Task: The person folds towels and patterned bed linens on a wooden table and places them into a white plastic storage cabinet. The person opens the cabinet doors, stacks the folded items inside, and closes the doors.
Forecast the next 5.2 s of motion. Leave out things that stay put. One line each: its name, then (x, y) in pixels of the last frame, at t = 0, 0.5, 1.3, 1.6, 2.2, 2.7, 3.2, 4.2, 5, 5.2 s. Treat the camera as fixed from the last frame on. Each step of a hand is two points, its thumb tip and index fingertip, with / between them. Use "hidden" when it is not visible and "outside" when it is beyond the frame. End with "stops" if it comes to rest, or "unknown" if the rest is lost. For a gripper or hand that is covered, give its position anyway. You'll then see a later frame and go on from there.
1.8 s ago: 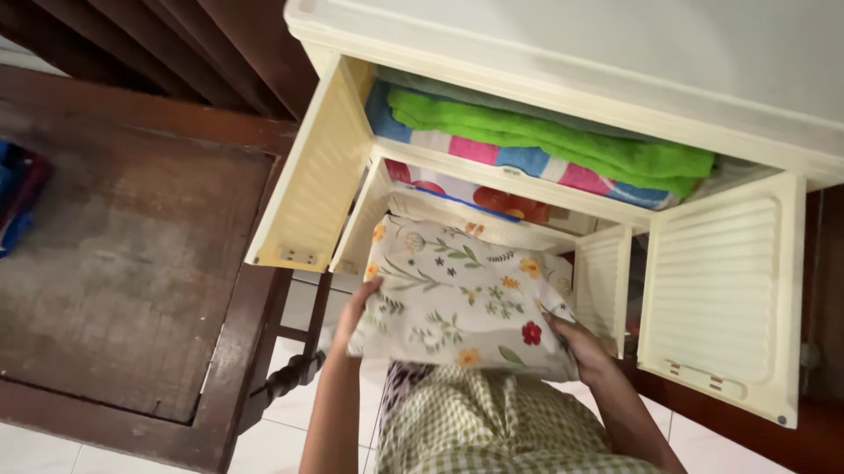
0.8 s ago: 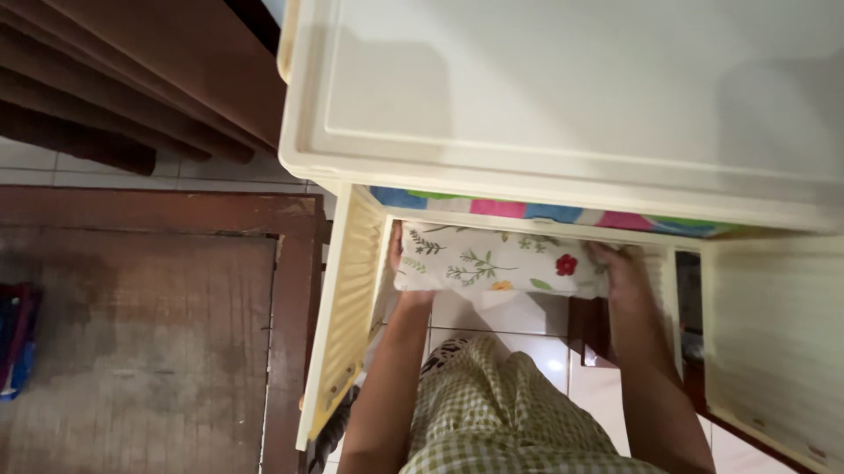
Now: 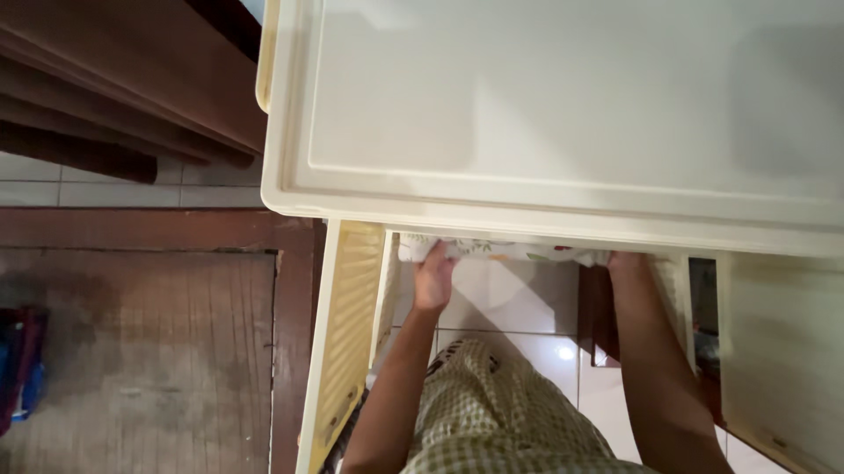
folded white floral sheet: (508, 250) (517, 236) (532, 212) stops
cream ribbed cabinet door: (451, 241) (451, 241) (451, 241) (451, 241) (451, 241) (451, 241) (451, 241) (431, 239) (391, 286) hidden
cream ribbed cabinet door: (546, 233) (546, 233) (546, 233) (546, 233) (546, 233) (546, 233) (546, 233) (541, 238) (579, 284) (577, 280)
left hand: (441, 244)/(438, 226) (415, 196)/(420, 189) (409, 274)/(418, 256) (408, 344)/(417, 324) outside outside (459, 325)/(459, 314) (457, 309)/(468, 277) (417, 336)/(386, 304) (447, 389)/(435, 358)
right hand: (621, 186)/(606, 182) (614, 164)/(597, 158) (582, 232)/(577, 228) (530, 293)/(525, 289) (369, 434)/(361, 434) (336, 438)/(330, 436) (486, 289)/(483, 287) (501, 287)/(497, 254) (561, 347)/(596, 321) (527, 355)/(540, 329)

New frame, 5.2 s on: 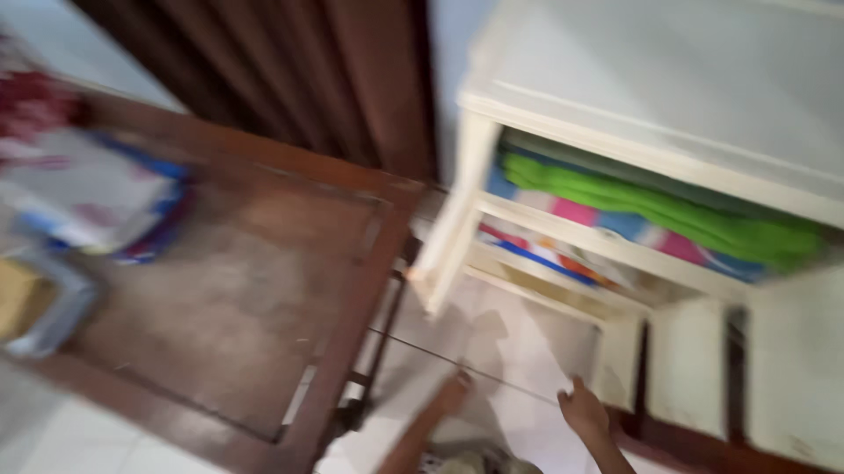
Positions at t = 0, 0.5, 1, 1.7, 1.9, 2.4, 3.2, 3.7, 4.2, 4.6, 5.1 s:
pink leaf-print and blue linen stack: (82, 191) (82, 191) (82, 191) (116, 206) (120, 212) (165, 279) (201, 318) (195, 299) (224, 295) (213, 287) (290, 323)
left hand: (481, 387)/(475, 359) (327, 396)/(333, 387) (153, 345)/(152, 334) (134, 257)/(145, 258) (141, 263)/(150, 272) (186, 336)/(200, 327) (222, 383)/(239, 360) (191, 403)/(217, 368) (222, 348)/(244, 335) (189, 338)/(235, 313) (241, 382)/(284, 349)
right hand: (557, 388)/(572, 371) (380, 380)/(374, 378) (245, 278)/(248, 272) (197, 207)/(212, 199) (197, 212)/(211, 201) (266, 269)/(276, 256) (319, 309)/(336, 293) (311, 302)/(309, 292) (292, 297)/(314, 283) (284, 288)/(303, 269) (368, 338)/(373, 298)

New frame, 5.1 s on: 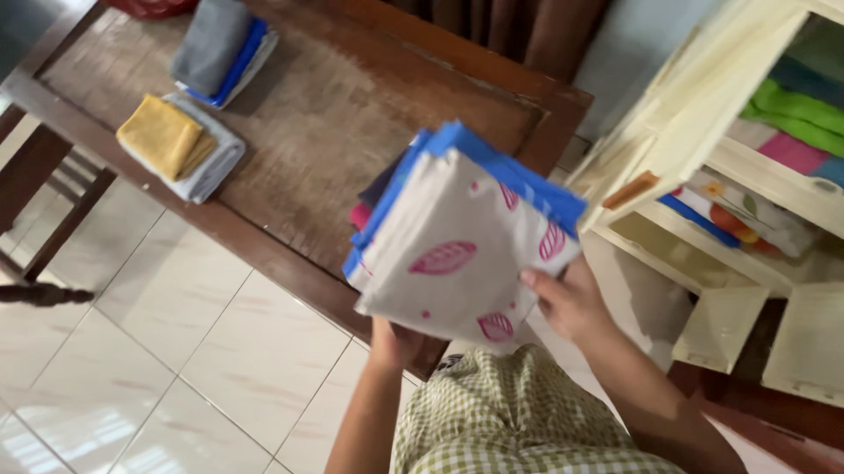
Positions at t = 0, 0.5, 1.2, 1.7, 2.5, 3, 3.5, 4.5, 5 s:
pink leaf-print and blue linen stack: (468, 244) (640, 377) (684, 338) (644, 243) (625, 202) (624, 206) stops
navy and magenta linen stack: (372, 200) (372, 200) (372, 200) (372, 200) (372, 200) (372, 200) (372, 200) (422, 227) (419, 211)
left hand: (378, 287)/(413, 259) (543, 403)/(561, 340) (666, 331)/(632, 285) (627, 228)/(624, 236) (608, 228)/(606, 223) (587, 249)/(587, 246) (575, 297)/(581, 291) (407, 306)/(395, 282) (380, 282)/(396, 265)
right hand: (524, 272)/(528, 227) (687, 405)/(686, 362) (723, 372)/(695, 363) (665, 258)/(656, 257) (646, 213)/(661, 194) (674, 196)/(667, 199) (597, 293)/(592, 291) (463, 268)/(420, 240) (457, 250)/(429, 212)

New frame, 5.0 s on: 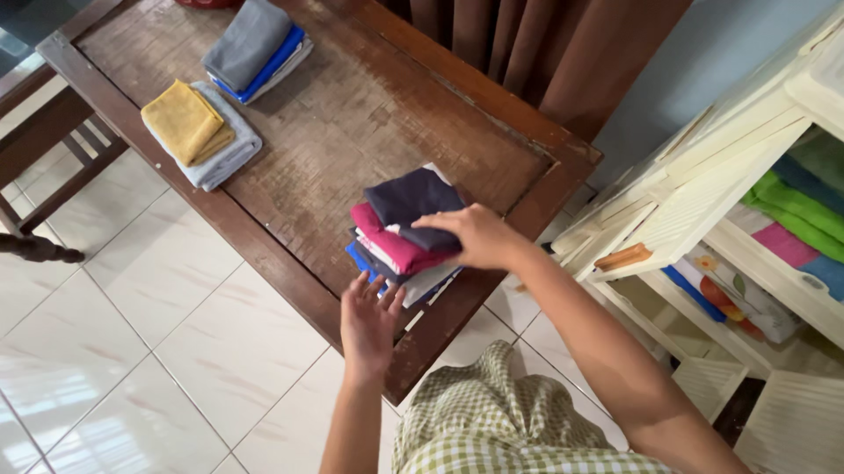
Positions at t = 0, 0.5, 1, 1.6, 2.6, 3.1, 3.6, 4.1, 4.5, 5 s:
navy and magenta linen stack: (411, 224) (429, 232) (457, 293) (665, 437) (637, 325) (651, 295) (640, 273) (647, 265) (639, 271) (629, 278)
left hand: (355, 284)/(375, 271) (408, 255)/(398, 244) (419, 326)/(398, 280) (611, 460)/(596, 366) (617, 304)/(606, 318) (618, 272)/(618, 269) (587, 292)/(586, 287) (585, 312)/(586, 307) (578, 313)/(579, 308) (563, 366)/(572, 359)
right hand: (436, 266)/(415, 224) (452, 274)/(418, 249) (493, 334)/(553, 241) (664, 467)/(682, 408) (658, 332)/(647, 332) (671, 302)/(672, 295) (690, 275)/(677, 266) (697, 253)/(681, 243) (689, 279)/(683, 277) (605, 368)/(592, 367)

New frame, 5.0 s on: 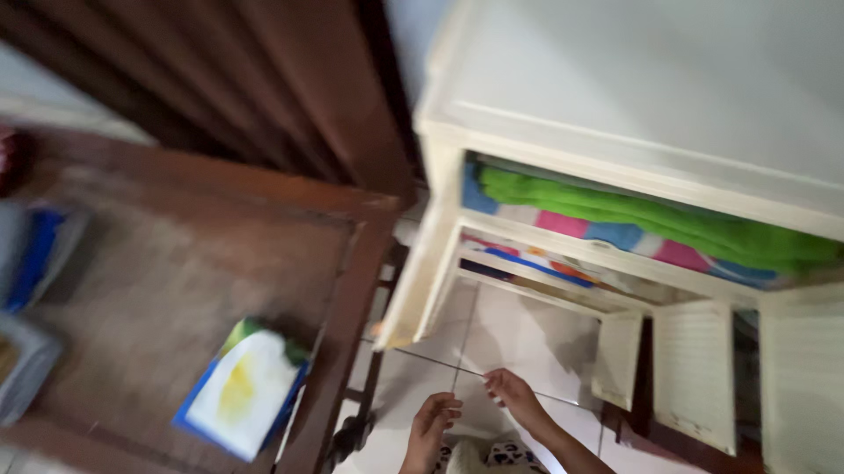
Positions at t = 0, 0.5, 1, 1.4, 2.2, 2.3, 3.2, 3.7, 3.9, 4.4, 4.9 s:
white, yellow and blue linen stack: (244, 388) (244, 388) (252, 402) (263, 408) (425, 463) (453, 454) (522, 303) (513, 277) (505, 271) (498, 271) (489, 271)
left hand: (444, 407)/(452, 393) outside (207, 472)/outside outside outside/(352, 441) outside/(388, 426) (501, 303)/(494, 294) (481, 267)/(478, 258) (472, 266)/(474, 260) (472, 268)/(476, 263) (478, 284)/(489, 283)
right hand: (493, 378)/(486, 382) (339, 403)/(331, 386) (240, 379)/(257, 341) (239, 398)/(260, 368) outside/(447, 433) (486, 469)/(481, 425) (542, 305)/(543, 295) (549, 257)/(535, 255) (540, 249)/(530, 248) (529, 221)/(521, 217) (539, 261)/(531, 258)

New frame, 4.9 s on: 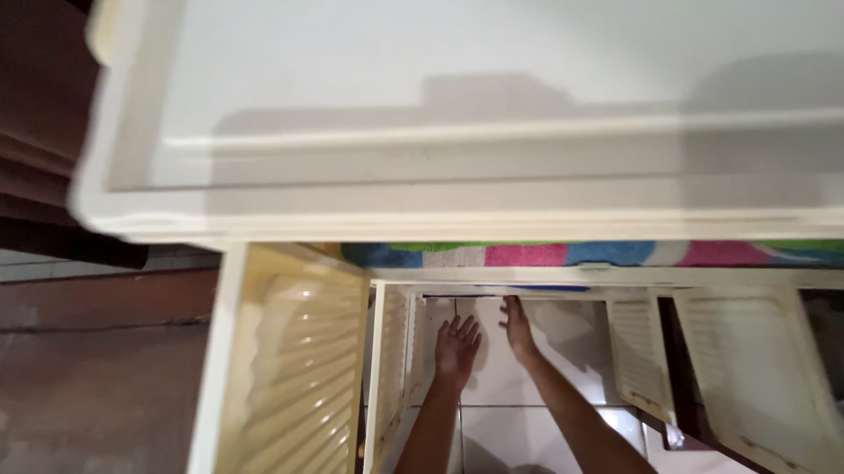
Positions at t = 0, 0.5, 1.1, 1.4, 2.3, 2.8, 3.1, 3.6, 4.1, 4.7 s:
white, yellow and blue linen stack: (450, 311) (435, 319) hidden hidden hidden hidden hidden hidden hidden hidden
left hand: (446, 321)/(461, 313) outside outside outside outside outside outside outside outside outside
right hand: (513, 280)/(503, 274) outside/(446, 464) outside outside outside outside outside outside outside outside

